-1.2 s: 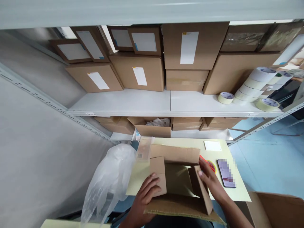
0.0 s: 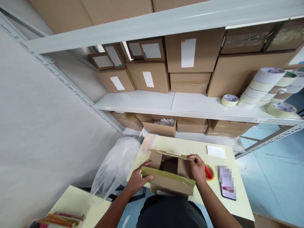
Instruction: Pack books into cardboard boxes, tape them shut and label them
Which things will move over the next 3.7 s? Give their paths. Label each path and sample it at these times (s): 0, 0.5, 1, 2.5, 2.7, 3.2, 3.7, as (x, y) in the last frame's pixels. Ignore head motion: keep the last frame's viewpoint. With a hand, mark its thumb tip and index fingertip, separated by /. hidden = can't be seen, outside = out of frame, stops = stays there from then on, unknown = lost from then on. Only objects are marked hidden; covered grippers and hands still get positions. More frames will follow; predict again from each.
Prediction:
cardboard box with yellowish tape and labels: (169, 174) (163, 170) (159, 169) (162, 171) (157, 172) (142, 176) (146, 173)
orange and blue tape dispenser: (208, 172) (208, 172) (208, 172) (197, 156) (182, 163) (170, 165) (168, 170)
left hand: (152, 176)/(151, 163) (147, 171)/(148, 162) (144, 169)/(145, 157) (146, 160)/(146, 157) (145, 160)/(143, 154) (135, 163)/(136, 157) (141, 165)/(145, 167)
right hand: (189, 157)/(189, 159) (179, 164)/(181, 163) (180, 164)/(179, 160) (191, 160)/(193, 162) (170, 165)/(174, 167) (152, 168)/(159, 169) (151, 173)/(156, 172)

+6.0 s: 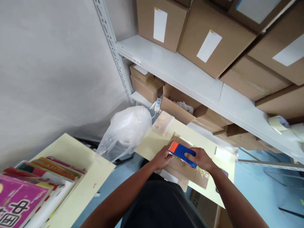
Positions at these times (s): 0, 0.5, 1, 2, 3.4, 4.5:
cardboard box with yellowish tape and labels: hidden (192, 167) (198, 168) (207, 167) (209, 171) (213, 170)
orange and blue tape dispenser: (182, 153) (195, 162) (191, 160) (215, 174) hidden (210, 168)
right hand: (185, 154)/(188, 158) (203, 165)/(207, 170) (205, 164)/(208, 167) (238, 182)/(239, 185) unknown

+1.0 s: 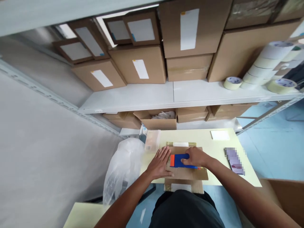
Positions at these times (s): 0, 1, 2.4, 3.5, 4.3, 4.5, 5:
cardboard box with yellowish tape and labels: (184, 167) (190, 161) (193, 163) (194, 161) (189, 163) (188, 155) (186, 160)
orange and blue tape dispenser: (182, 161) (213, 160) hidden (215, 155) stops
left hand: (174, 176)/(172, 150) (193, 178)/(196, 149) (194, 180)/(198, 152) (195, 179)/(198, 153) (176, 161)/(171, 161) (175, 161)/(167, 154) (170, 177)/(165, 169)
right hand: (182, 160)/(188, 161) (223, 158)/(226, 160) unknown

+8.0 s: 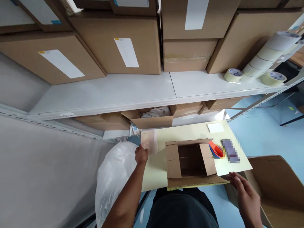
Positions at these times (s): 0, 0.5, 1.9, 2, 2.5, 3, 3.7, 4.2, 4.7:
cardboard box with yellowish tape and labels: (191, 162) (191, 162) (189, 162) (190, 161) (190, 158) (189, 159) (192, 160) (188, 155) (189, 157)
book in translucent plastic wrap: (149, 141) (148, 143) (223, 163) (228, 166) (227, 173) (216, 167) (241, 173) (241, 173) hidden
left hand: (147, 149)/(142, 145) (146, 151)/(142, 148) (199, 163)/(196, 154) (199, 164)/(199, 155) (190, 162)/(195, 157) (186, 164)/(189, 151) (187, 171)/(187, 166) (180, 164)/(172, 152) (181, 158)/(179, 156)
right hand: (235, 176)/(231, 173) (165, 175)/(161, 171) (227, 157)/(223, 155) (229, 156)/(224, 154) (229, 155)/(225, 153) (229, 155)/(224, 153) (230, 184)/(216, 164) (215, 164)/(217, 151) (215, 164)/(222, 149)

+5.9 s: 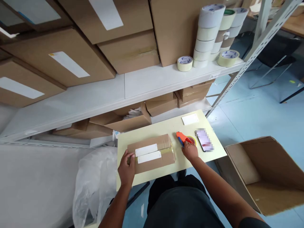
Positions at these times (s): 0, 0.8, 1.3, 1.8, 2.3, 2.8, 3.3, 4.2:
orange and blue tape dispenser: (185, 140) (147, 154) (147, 151) (141, 154) (134, 162) (126, 163) (127, 164) (125, 166)
right hand: (184, 147)/(185, 144) (156, 162)/(154, 153) (156, 157)/(155, 152) (144, 157)/(148, 150) (134, 163)/(139, 160) (122, 164)/(132, 162) (123, 165)/(132, 163) (122, 166)/(131, 164)

